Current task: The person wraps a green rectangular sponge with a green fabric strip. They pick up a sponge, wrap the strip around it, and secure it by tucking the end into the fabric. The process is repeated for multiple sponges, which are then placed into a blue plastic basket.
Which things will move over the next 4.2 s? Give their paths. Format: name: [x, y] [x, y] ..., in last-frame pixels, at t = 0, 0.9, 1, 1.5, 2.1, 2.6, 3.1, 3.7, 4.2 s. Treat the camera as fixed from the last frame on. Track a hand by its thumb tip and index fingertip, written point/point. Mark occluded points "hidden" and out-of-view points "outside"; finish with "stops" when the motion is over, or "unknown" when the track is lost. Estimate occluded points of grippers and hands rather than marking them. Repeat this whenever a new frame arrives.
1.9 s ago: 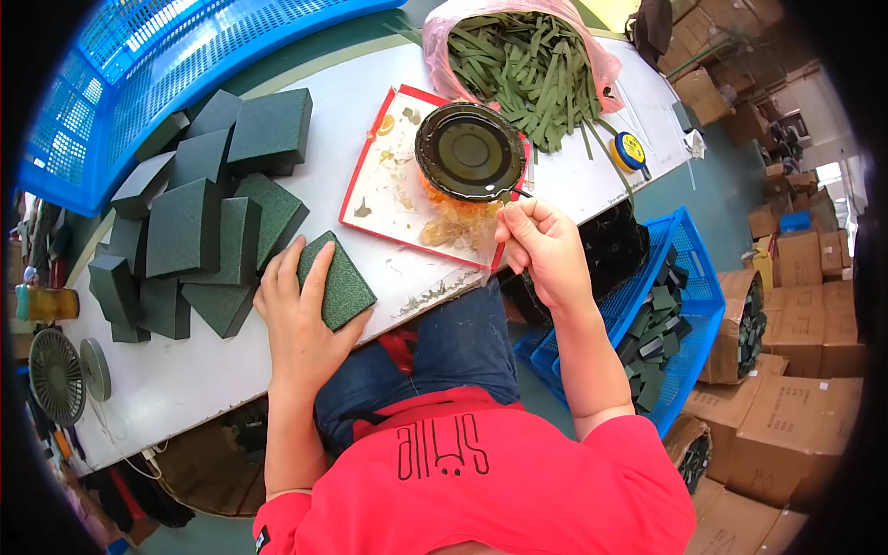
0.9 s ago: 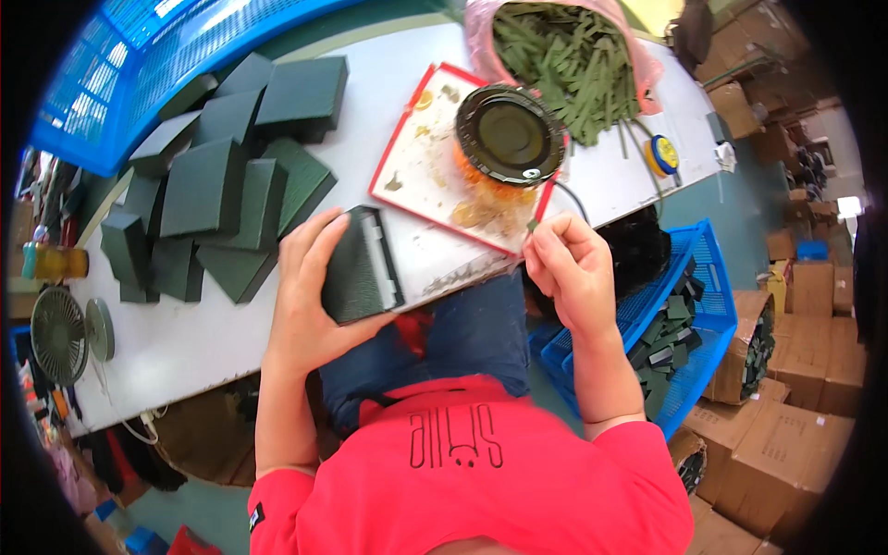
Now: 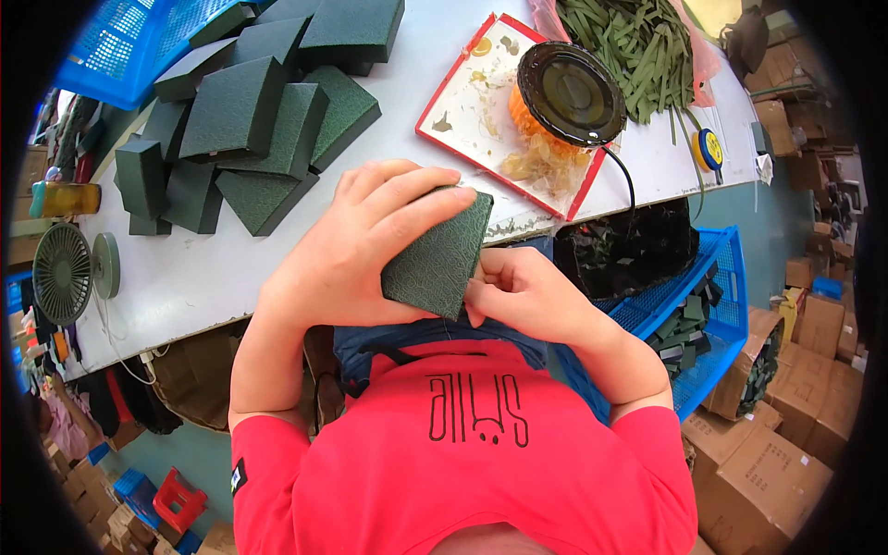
dark green box-shaped bag: [436, 253] [409, 242] [393, 244] [392, 245] [401, 246] [409, 247] [427, 270] [429, 274] [369, 223]
green fabric strip: [479, 270] [504, 257] [509, 247] [521, 240] [527, 242] [531, 283] [515, 324] [498, 305] [490, 206]
left hand: [427, 293]/[460, 193] [411, 287]/[414, 187] [397, 289]/[396, 189] [396, 292]/[402, 202] unknown
right hand: [454, 290]/[477, 305] [573, 229]/[546, 214] [592, 219]/[566, 203] [619, 185]/[601, 181] [592, 149]/[579, 163] [576, 191]/[566, 205] [475, 245]/[484, 264] [473, 246]/[480, 270] [570, 204]/[564, 196]

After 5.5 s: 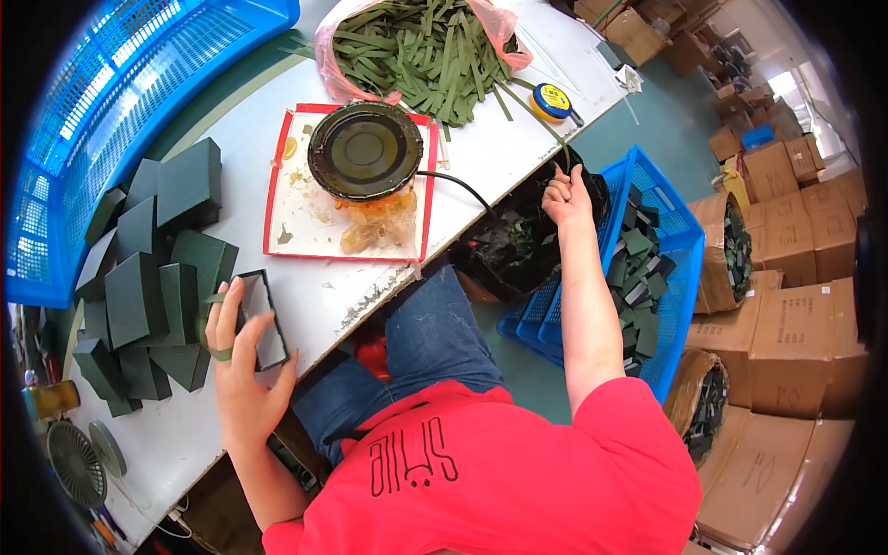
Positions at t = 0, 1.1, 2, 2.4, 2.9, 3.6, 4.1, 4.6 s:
dark green box-shaped bag: [255, 322] [273, 342] [275, 340] [275, 340] [301, 355] [312, 355] [280, 339] [269, 353]
green fabric strip: [216, 352] [224, 337] [229, 333] [227, 332] [242, 331] [256, 327] [218, 334] [211, 351]
green fabric strip: [562, 146] [411, 236] [406, 249] [404, 254] [314, 368] [343, 392] [305, 351] [344, 317]
left hand: [283, 358]/[264, 323] [313, 374]/[254, 302] [312, 370]/[257, 299] [306, 370]/[255, 298] [338, 393]/[285, 299] [341, 386]/[302, 306] [333, 372]/[253, 289] [317, 385]/[244, 309]
right hand: [581, 162]/[558, 162] [431, 228]/[415, 235] [410, 186]/[413, 197] [418, 190]/[425, 202] [346, 354]/[361, 354] [344, 371]/[365, 375] [365, 376]/[371, 394] [433, 246]/[404, 243]

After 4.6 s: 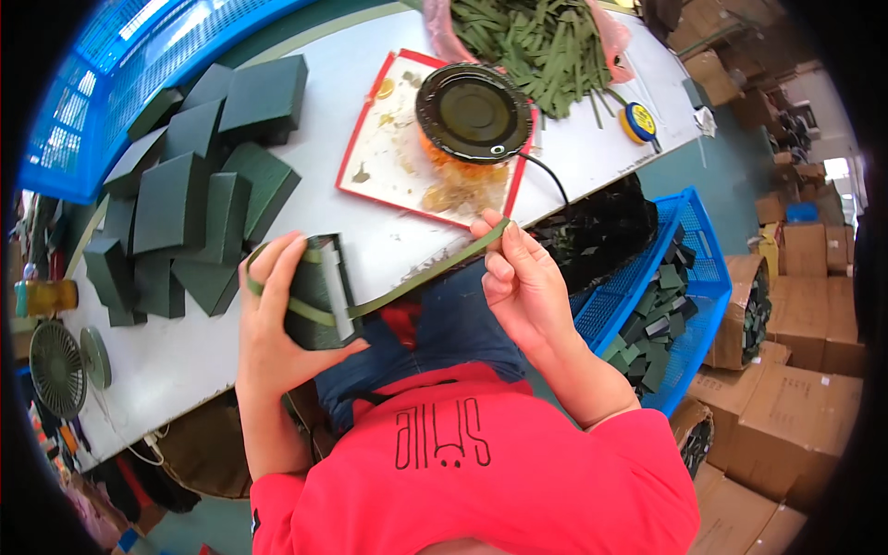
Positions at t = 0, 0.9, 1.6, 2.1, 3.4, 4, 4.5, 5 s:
dark green box-shaped bag: [318, 293] [354, 292] [352, 291] [366, 312] [357, 335] [154, 410] stops
dark green box-shaped bag: [223, 219] [223, 219] [223, 219] [223, 219] [223, 219] [223, 219] [223, 219] [209, 233]
dark green box-shaped bag: [169, 204] [169, 204] [169, 204] [169, 204] [169, 204] [169, 204] [169, 204] [189, 169]
green fabric strip: [251, 276] [290, 267] [291, 266] [309, 269] [314, 288] [139, 421] [129, 338] [129, 338]
green fabric strip: [430, 272] [440, 256] [445, 261] [444, 342] [433, 303] [137, 337] stops
left hand: [358, 338]/[305, 239] [379, 342]/[347, 237] [384, 342]/[348, 235] [397, 365]/[365, 235] [382, 376]/[342, 267] [162, 402]/[133, 384] [166, 274]/[120, 246] [175, 231]/[160, 213]
right hand: [517, 226]/[487, 215] [508, 169]/[491, 182] [504, 175]/[496, 191] [415, 279]/[421, 292] [419, 280]/[415, 293] [560, 161]/[562, 156] [554, 99]/[563, 108] [576, 103]/[586, 93]

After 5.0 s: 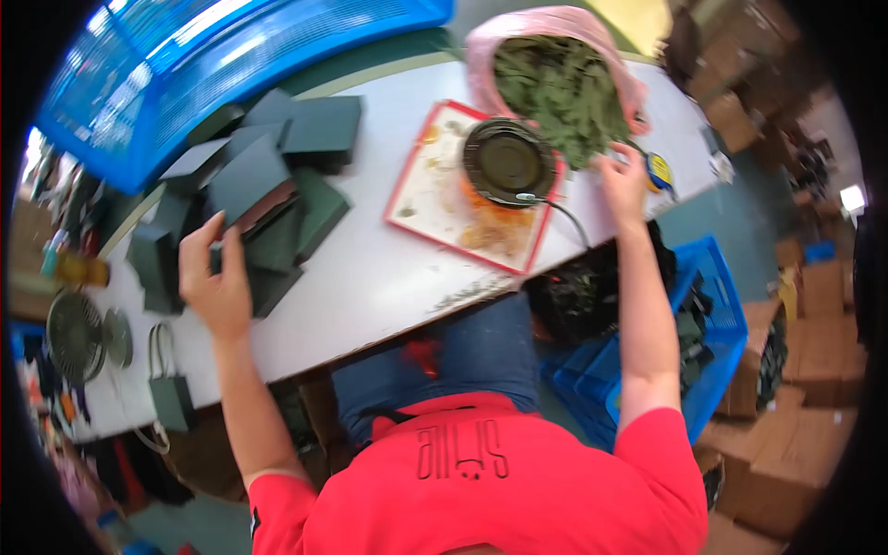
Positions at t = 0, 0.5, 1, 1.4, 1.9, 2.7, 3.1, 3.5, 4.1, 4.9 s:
dark green box-shaped bag: [264, 243] [228, 317] [325, 323] [348, 308] [345, 298] [351, 295] [354, 295] [393, 308] [409, 327] [394, 314]
dark green box-shaped bag: [250, 183] [264, 219] stops
green fabric strip: hidden hidden hidden hidden [588, 215] [525, 262] [526, 263] [450, 321] [457, 319] [466, 316]
left hand: [229, 236]/[217, 217] [188, 316]/[196, 301] [360, 258]/[363, 244] [379, 339]/[348, 261] [362, 336]/[339, 252] [369, 325]/[346, 246] [370, 325]/[346, 248] [407, 354]/[395, 248] [412, 361]/[422, 266] [404, 358]/[389, 253]
right hand: [597, 155]/[606, 145] [617, 165]/[623, 152] [595, 175]/[588, 151] [597, 166]/[597, 161] [591, 211]/[581, 219] [531, 208]/[524, 228] [535, 214]/[529, 233] [458, 318]/[460, 331] [432, 351]/[454, 365] [504, 295]/[476, 284]

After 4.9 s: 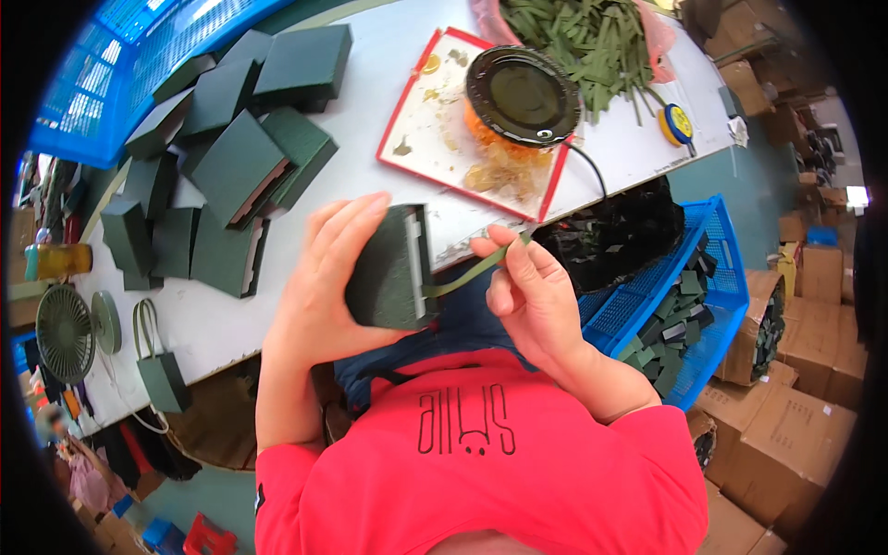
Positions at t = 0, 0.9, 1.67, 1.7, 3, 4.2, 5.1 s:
dark green box-shaped bag: [390, 269] [375, 274] [373, 272] [371, 272] [396, 298] [337, 258] [347, 252]
green fabric strip: [475, 271] [485, 253] [493, 253] [494, 252] [459, 312] [342, 151] [322, 230]
left hand: [403, 318]/[382, 199] [390, 319]/[373, 215] [388, 317]/[370, 216] [388, 317]/[369, 215] [396, 334]/[414, 239] [300, 253]/[288, 243] [358, 296]/[357, 224]
right hand: [518, 247]/[485, 233] [554, 161]/[532, 170] [550, 155]/[538, 174] [549, 159]/[537, 178] [438, 257]/[439, 277] [590, 116]/[601, 129] [570, 207]/[574, 191]

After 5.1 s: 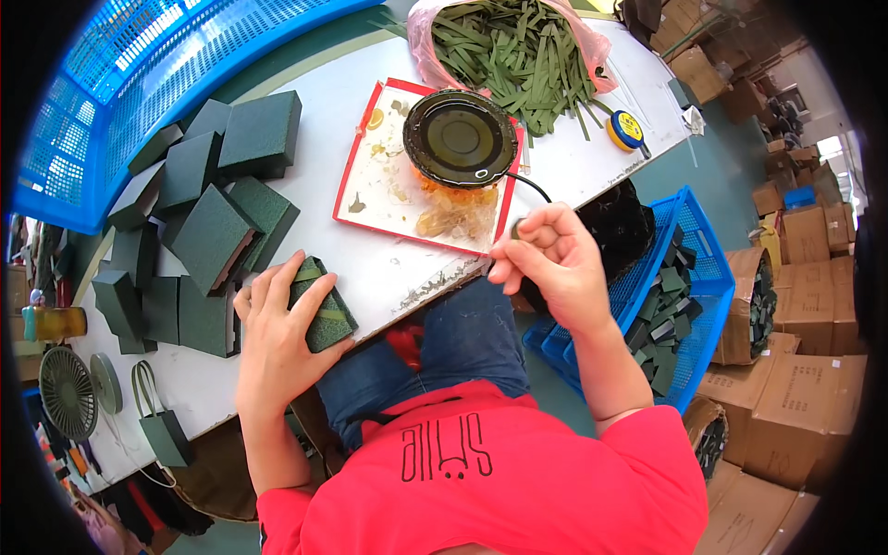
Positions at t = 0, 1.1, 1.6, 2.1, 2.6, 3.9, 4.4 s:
dark green box-shaped bag: [319, 307] [320, 306] [327, 303] [338, 313] [350, 324] [358, 318] [349, 327]
green fabric strip: [294, 289] [296, 300] [302, 319] [310, 325] [319, 331] [329, 334] [318, 339]
green fabric strip: [512, 233] [488, 244] [488, 257] [485, 248] [400, 324] [412, 331] [462, 297]
left hand: [336, 346]/[325, 281] [334, 342]/[324, 278] [352, 342]/[323, 259] unknown
right hand: [516, 239]/[520, 222] [489, 187]/[496, 205] [500, 198]/[499, 214] [496, 182]/[499, 200] [406, 322]/[419, 329] [425, 364]/[416, 381] [522, 252]/[493, 239]

